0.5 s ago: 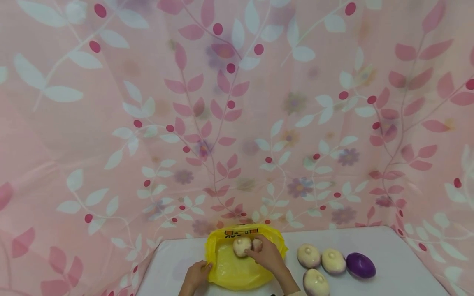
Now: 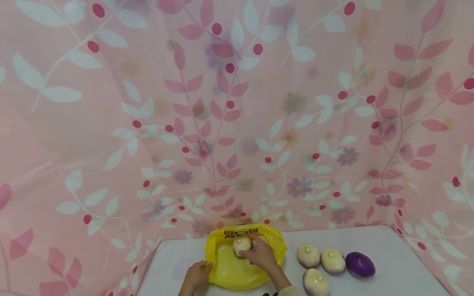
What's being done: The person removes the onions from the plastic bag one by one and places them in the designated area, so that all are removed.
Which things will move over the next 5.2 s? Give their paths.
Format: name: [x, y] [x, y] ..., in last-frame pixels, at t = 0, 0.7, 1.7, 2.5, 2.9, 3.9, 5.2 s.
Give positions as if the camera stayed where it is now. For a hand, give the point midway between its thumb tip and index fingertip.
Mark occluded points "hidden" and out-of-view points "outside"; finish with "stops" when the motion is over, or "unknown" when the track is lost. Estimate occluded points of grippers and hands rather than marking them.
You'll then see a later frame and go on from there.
cream onion with purple tinge: [242, 246] [242, 246] [241, 245] [239, 249] [240, 252] [247, 253] [265, 254]
right hand: [242, 247] [240, 246] [240, 245] [237, 248] [238, 251] [242, 252] [264, 251]

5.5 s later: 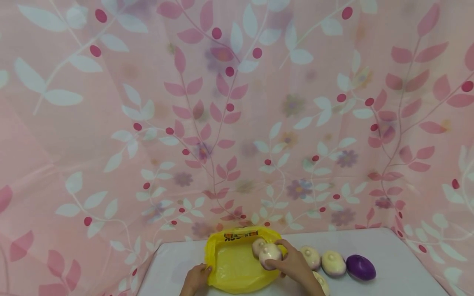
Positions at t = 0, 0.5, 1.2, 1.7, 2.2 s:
cream onion with purple tinge: [270, 256] [282, 258] [298, 261] [311, 262] [322, 267]
right hand: [269, 254] [280, 256] [298, 258] [312, 262] [323, 265]

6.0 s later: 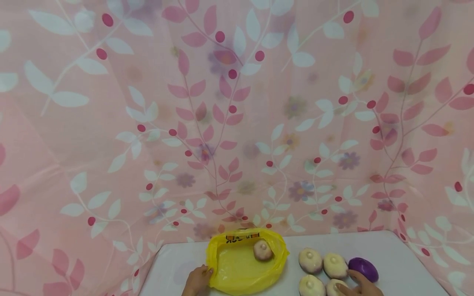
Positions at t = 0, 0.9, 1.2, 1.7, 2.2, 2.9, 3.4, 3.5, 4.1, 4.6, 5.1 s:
right hand: [341, 281] [316, 264] [307, 260] [288, 254] [276, 252] [265, 250] [259, 249] stops

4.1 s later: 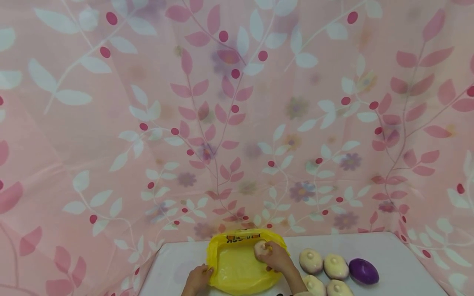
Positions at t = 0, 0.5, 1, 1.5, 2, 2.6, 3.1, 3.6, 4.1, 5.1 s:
pale pinkish onion: [263, 250] [263, 249] [263, 248] [262, 248] [261, 249] [262, 251] [260, 251] [261, 249] [268, 252] [288, 255]
right hand: [260, 252] [261, 247] [259, 250] [258, 248] [258, 250] [259, 249] [255, 250] [256, 251] [263, 254] [287, 256]

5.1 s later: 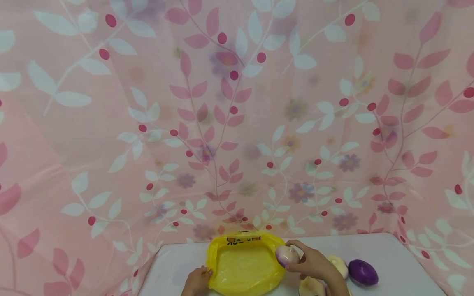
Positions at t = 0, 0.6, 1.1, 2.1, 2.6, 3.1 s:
pale pinkish onion: [287, 257] [309, 261] [327, 264] [358, 278] hidden hidden
right hand: [286, 257] [309, 262] [328, 265] [356, 278] unknown

